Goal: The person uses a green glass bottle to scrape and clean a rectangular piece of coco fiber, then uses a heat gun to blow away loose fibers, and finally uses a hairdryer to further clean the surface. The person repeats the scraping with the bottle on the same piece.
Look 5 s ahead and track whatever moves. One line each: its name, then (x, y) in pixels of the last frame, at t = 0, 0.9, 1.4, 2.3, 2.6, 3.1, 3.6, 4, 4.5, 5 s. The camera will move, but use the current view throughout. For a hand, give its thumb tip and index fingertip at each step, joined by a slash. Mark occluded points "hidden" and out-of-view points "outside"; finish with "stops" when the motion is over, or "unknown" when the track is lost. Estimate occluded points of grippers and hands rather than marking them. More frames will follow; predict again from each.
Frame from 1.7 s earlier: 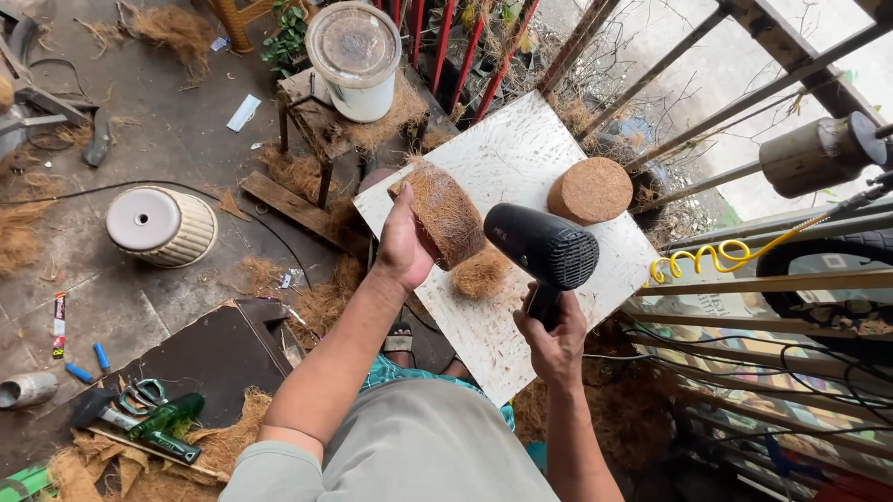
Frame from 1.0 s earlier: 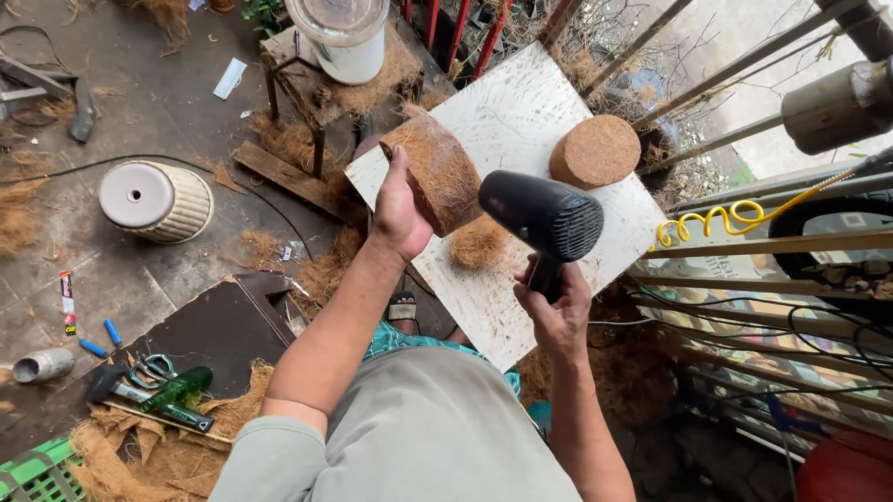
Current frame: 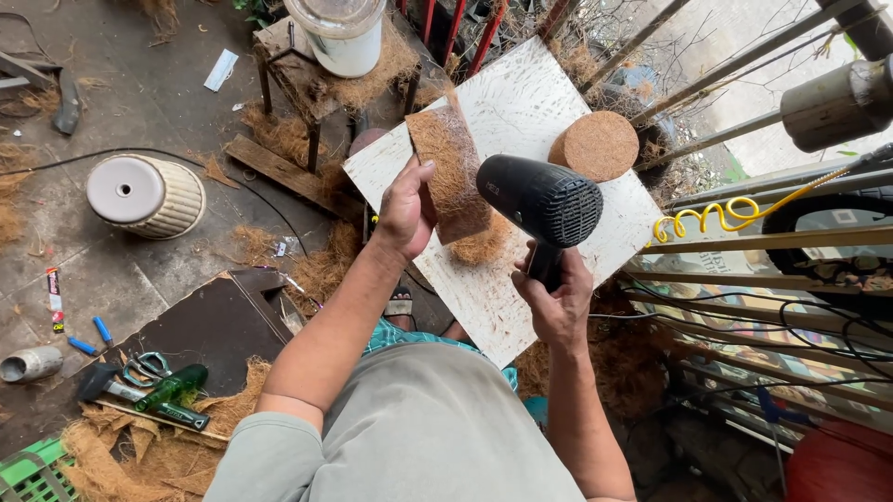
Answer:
oval brown coco fiber pot: (449, 172) (437, 155) (439, 169) (433, 157) (434, 157) (442, 164) (444, 164) (442, 164) (453, 176) (441, 164)
black hair dryer: (541, 202) (532, 207) (533, 208) (538, 204) (540, 201) (536, 199) (538, 198) (536, 200) (542, 183) (528, 198)
left hand: (419, 173)/(422, 154) (425, 183)/(420, 158) (424, 166)/(413, 157) (422, 167)/(404, 190) (429, 166)/(408, 188) (437, 173)/(421, 190) (440, 170)/(425, 190) (441, 174)/(429, 190) (445, 188)/(443, 161) (432, 189)/(430, 162)

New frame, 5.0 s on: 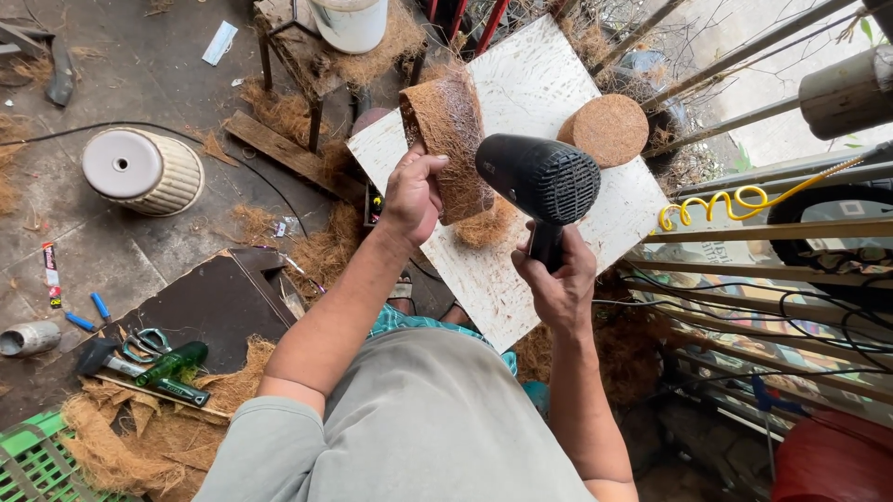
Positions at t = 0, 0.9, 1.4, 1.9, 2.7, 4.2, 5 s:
oval brown coco fiber pot: (449, 144) (439, 152) (451, 155) (452, 162) (446, 159) (448, 163) (435, 139)
black hair dryer: (540, 179) (531, 194) (547, 178) (544, 178) (545, 176) (552, 175) (540, 184)
left hand: (439, 169)/(438, 141) (416, 138)/(415, 128) (437, 144)/(434, 139) (439, 134)/(441, 122) (442, 136)/(443, 154) (439, 164)/(442, 144) (450, 171)/(445, 154)

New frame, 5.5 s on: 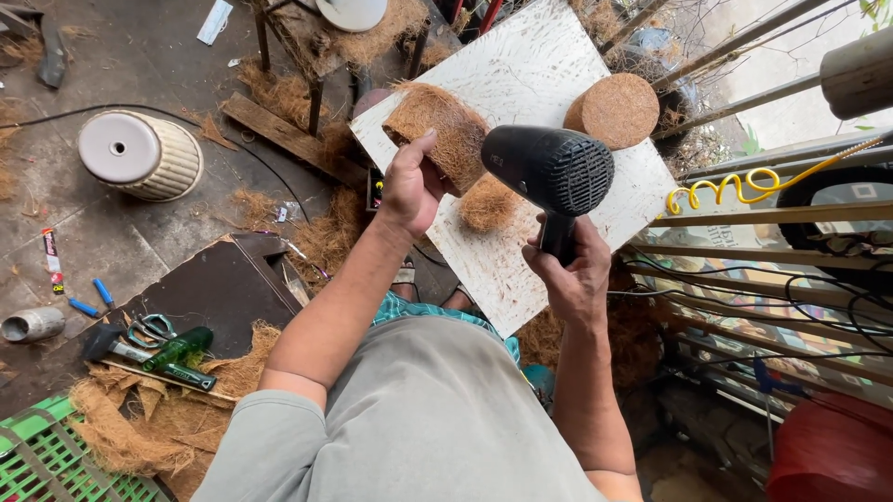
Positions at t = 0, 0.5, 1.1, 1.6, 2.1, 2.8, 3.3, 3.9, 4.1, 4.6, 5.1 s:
oval brown coco fiber pot: (441, 132) (446, 131) (441, 106) (464, 97) (474, 98) (457, 178) (462, 152) (453, 140) (450, 135) (452, 146) (453, 145)
black hair dryer: (550, 170) (559, 172) (558, 169) (568, 155) (601, 140) (555, 154) (554, 156) (542, 159) (536, 167) (538, 169) (548, 159)
left hand: (436, 130)/(442, 148) (432, 138)/(439, 142) (455, 172)/(454, 172) (464, 182)/(472, 184) (459, 179)/(473, 176) (431, 139)/(457, 137) (473, 162)/(468, 123) (448, 140)/(442, 130) (435, 139)/(436, 125) (438, 149)/(439, 130) (457, 158)/(454, 132)
right hand: (526, 250)/(542, 220) (531, 250)/(548, 221) (529, 248)/(547, 217) (534, 238)/(552, 207) (552, 228)/(574, 197) (535, 236)/(550, 206) (534, 239)/(548, 208) (531, 239)/(545, 210) (527, 243)/(541, 214) (531, 252)/(544, 225) (532, 239)/(547, 209)

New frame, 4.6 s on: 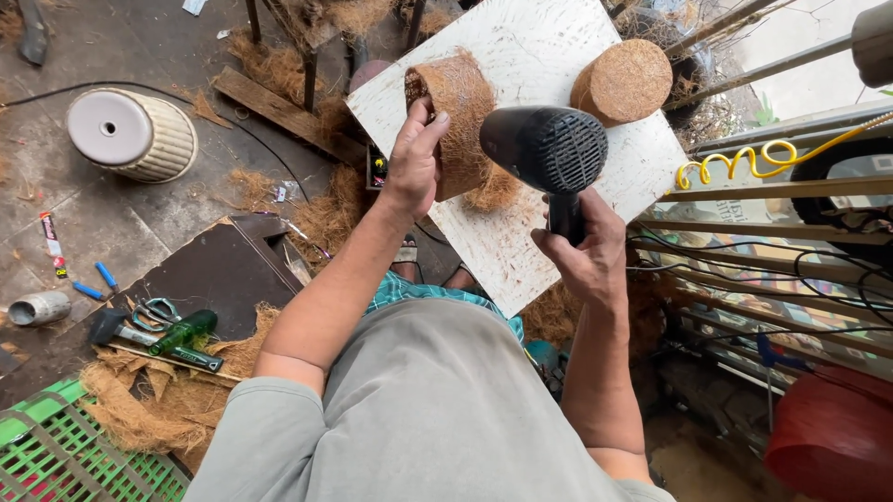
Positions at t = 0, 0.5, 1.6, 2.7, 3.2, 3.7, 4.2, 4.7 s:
oval brown coco fiber pot: (455, 123) (455, 122) (470, 149) (443, 109) (444, 108) (439, 109) (443, 99) (443, 92)
black hair dryer: (546, 148) (557, 138) (567, 128) (550, 134) (544, 142) (539, 149) (555, 144) (567, 138)
left hand: (439, 126)/(441, 105) (460, 137)/(456, 108) (445, 130)/(460, 117) (463, 147)/(463, 123) (464, 141)/(461, 116) (457, 138)/(452, 115) (469, 157)/(457, 117) (456, 167)/(464, 134)
right hand: (538, 235)/(551, 207) (539, 222)/(555, 191) (544, 217)/(561, 186) (533, 220)/(549, 190) (536, 225)/(550, 196) (536, 233)/(548, 206) (534, 229)/(552, 198) (538, 222)/(560, 192)

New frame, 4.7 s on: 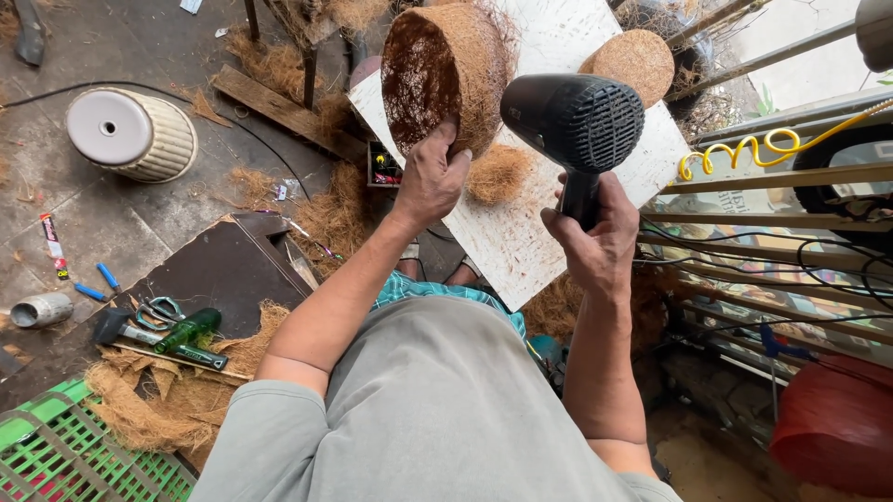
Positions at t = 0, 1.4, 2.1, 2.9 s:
oval brown coco fiber pot: (446, 81) (466, 112) (460, 98) (463, 96)
black hair dryer: (573, 123) (594, 107) (563, 161) (561, 163)
left hand: (460, 157)/(467, 123) (422, 155)/(430, 116) (410, 137)/(417, 92) (410, 138)/(417, 92)
right hand: (545, 208)/(567, 177) (561, 202)/(575, 172) (546, 248)/(557, 217) (547, 249)/(559, 219)

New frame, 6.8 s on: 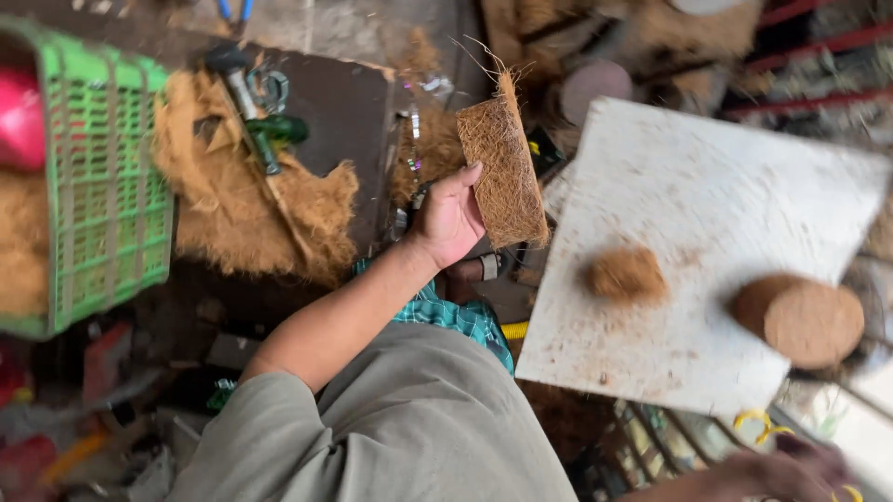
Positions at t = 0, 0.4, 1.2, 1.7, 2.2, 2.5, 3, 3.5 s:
oval brown coco fiber pot: (502, 170) (257, 172) (188, 124) (467, 99) (586, 208) (621, 245) (592, 229) (601, 268)
green glass bottle: (279, 130) (279, 130) (350, 114) (552, 126) (701, 258) (742, 284) (670, 295) (728, 319)
left hand: (478, 169)/(505, 156) (225, 198)/(249, 169) (165, 133)/(170, 133) (454, 132)/(455, 132) (570, 209)/(588, 188) (609, 254)/(587, 262) (592, 241)/(560, 252) (607, 262)/(605, 221)
right hand: (827, 468)/(786, 438) (291, 117)/(283, 89) (375, 153)/(379, 130) (545, 214)/(592, 161) (632, 335)/(714, 313) (712, 377)/(762, 347) (624, 369)/(713, 363) (647, 391)/(738, 379)

